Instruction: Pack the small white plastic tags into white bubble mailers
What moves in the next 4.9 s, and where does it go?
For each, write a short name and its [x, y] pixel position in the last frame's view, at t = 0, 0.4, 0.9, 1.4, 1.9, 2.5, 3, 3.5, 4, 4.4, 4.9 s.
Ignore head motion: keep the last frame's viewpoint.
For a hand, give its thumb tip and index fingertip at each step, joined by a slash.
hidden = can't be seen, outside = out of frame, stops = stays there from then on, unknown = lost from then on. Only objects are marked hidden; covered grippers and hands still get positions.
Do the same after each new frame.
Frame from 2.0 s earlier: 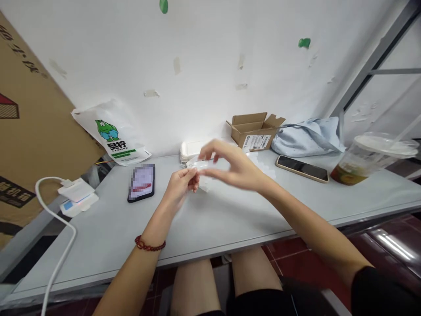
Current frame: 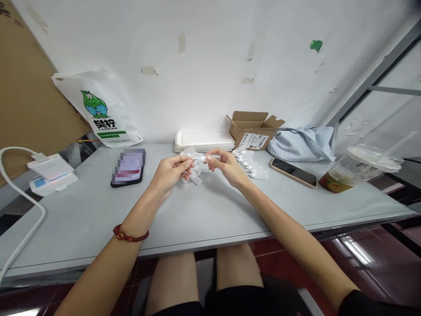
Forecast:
small white plastic tag: [201, 159] [199, 163] [198, 161] [198, 163] [192, 158] [191, 157] [192, 159] hidden hidden hidden hidden
small white plastic tag: hidden hidden hidden hidden hidden hidden [237, 150] [196, 157] [200, 159] stops
left hand: [196, 161]/[194, 163] [195, 165]/[194, 169] [194, 161]/[194, 166] [198, 165]/[194, 170] [184, 158]/[182, 162] [178, 160]/[179, 157] [180, 163]/[182, 159] [190, 162]/[190, 158] [193, 160]/[192, 163] stops
right hand: [206, 158]/[206, 158] [204, 161]/[205, 161] [204, 160]/[205, 160] [202, 162]/[203, 163] [235, 146]/[231, 144] [246, 154]/[244, 150] [238, 152]/[237, 149] [203, 160]/[200, 161] [208, 155]/[207, 162] [205, 157]/[206, 167] [204, 157]/[205, 168]

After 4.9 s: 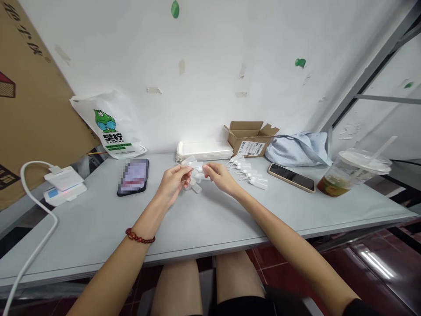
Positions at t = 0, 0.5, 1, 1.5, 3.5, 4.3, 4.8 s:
small white plastic tag: hidden hidden hidden hidden [232, 161] [217, 159] [209, 164]
left hand: [195, 168]/[192, 173] [196, 171]/[195, 175] [197, 171]/[197, 173] [199, 174]/[197, 183] unknown
right hand: [203, 166]/[205, 176] [205, 167]/[205, 175] [205, 165]/[204, 173] [204, 171]/[206, 179] [238, 162]/[232, 157] [225, 155]/[222, 159] [216, 160]/[215, 166]

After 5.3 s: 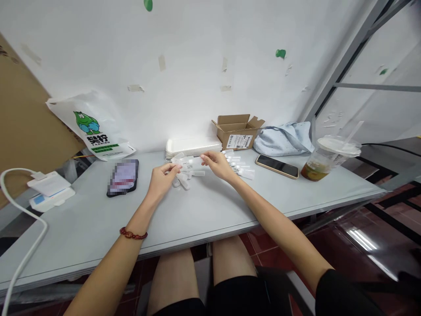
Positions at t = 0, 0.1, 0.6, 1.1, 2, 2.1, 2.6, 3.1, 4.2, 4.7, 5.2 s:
small white plastic tag: [195, 161] [194, 162] [192, 162] [190, 163] [190, 162] [190, 162] [190, 162] [190, 162] [190, 159] [191, 162] [136, 144]
left hand: [181, 166]/[181, 171] [181, 165]/[182, 169] [181, 164]/[182, 166] [180, 164]/[182, 165] [180, 163]/[182, 165] [180, 164]/[181, 164] [180, 163]/[181, 165] [180, 164]/[181, 165] [174, 160]/[175, 161] [182, 164]/[182, 166] [129, 155]/[132, 154]
right hand: [201, 155]/[201, 161] [200, 155]/[200, 161] [198, 157]/[198, 162] [198, 157]/[197, 161] [197, 157]/[197, 162] [197, 157]/[197, 162] [197, 157]/[196, 161] [197, 158]/[197, 162] [197, 156]/[199, 164] [196, 157]/[197, 164] [236, 132]/[234, 132]

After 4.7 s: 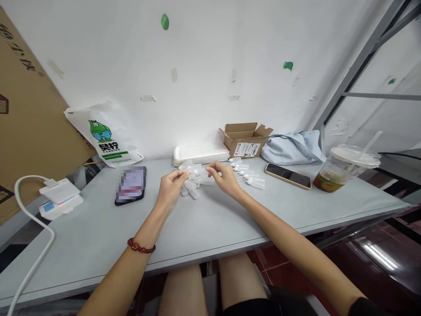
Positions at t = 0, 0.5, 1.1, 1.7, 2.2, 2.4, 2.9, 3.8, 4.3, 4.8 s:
small white plastic tag: [200, 171] [146, 152] [185, 164] hidden hidden hidden hidden hidden hidden hidden
small white plastic tag: hidden hidden hidden [231, 160] [205, 166] [205, 166] [205, 166] [205, 167] [205, 169] [194, 161]
left hand: [191, 173]/[190, 175] [139, 164]/[141, 162] [176, 164]/[176, 162] [187, 164]/[190, 158] [196, 169]/[198, 172] [195, 165]/[196, 175] [198, 166]/[198, 171] [197, 168]/[198, 173] [199, 169]/[199, 176] [183, 162]/[185, 167]
right hand: [205, 166]/[206, 172] [244, 140]/[242, 140] [235, 159]/[230, 156] [237, 159]/[231, 157] [209, 158]/[211, 163] [211, 156]/[213, 163] [211, 157]/[212, 163] [209, 159]/[210, 166] [209, 163]/[210, 170] [213, 159]/[214, 161]

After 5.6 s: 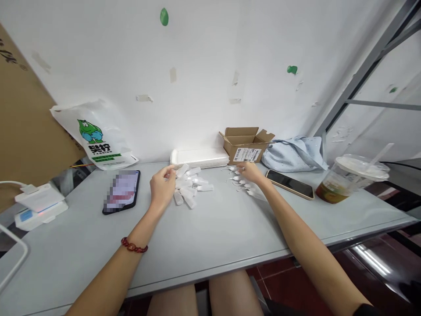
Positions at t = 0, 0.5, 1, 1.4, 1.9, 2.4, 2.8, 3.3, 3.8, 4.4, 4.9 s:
small white plastic tag: [234, 168] [229, 164] [206, 171] [204, 173] [203, 174] [202, 175] [201, 177] [200, 175] [183, 169] hidden hidden
small white plastic tag: hidden hidden hidden hidden hidden hidden hidden hidden [237, 174] [205, 170] [203, 175]
left hand: [175, 171]/[176, 167] [181, 174]/[184, 168] [193, 177]/[196, 177] [195, 173]/[196, 176] [194, 171]/[195, 179] [195, 174]/[196, 180] [195, 175]/[196, 181] [193, 174]/[192, 178] [174, 169]/[176, 168] [192, 173]/[192, 169] [197, 172]/[197, 177]
right hand: [240, 170]/[235, 168] [233, 167]/[231, 166] [213, 169]/[210, 173] [211, 170]/[208, 174] [210, 170]/[207, 176] [209, 172]/[207, 177] [207, 174]/[204, 179] [205, 175]/[204, 175] [240, 174]/[238, 172] [213, 170]/[209, 170] [207, 177]/[203, 176]

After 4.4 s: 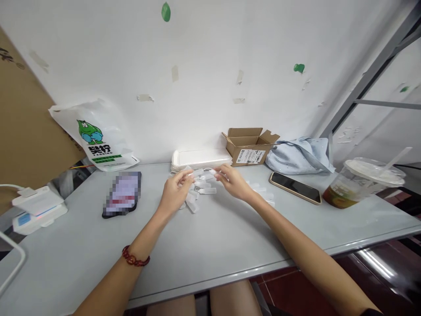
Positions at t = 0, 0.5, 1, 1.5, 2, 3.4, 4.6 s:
small white plastic tag: [207, 173] [205, 179] [204, 180] [205, 179] [205, 180] [186, 174] hidden
left hand: [194, 176]/[194, 172] [199, 177]/[199, 181] [199, 176]/[200, 179] [199, 177]/[201, 179] [199, 177]/[200, 180] [176, 175]/[178, 176] [201, 182]/[200, 187]
right hand: [216, 174]/[212, 173] [210, 181]/[205, 180] [208, 182]/[204, 181] [209, 180]/[204, 180] [209, 181]/[203, 181] [226, 178]/[226, 176] [215, 182]/[207, 178]

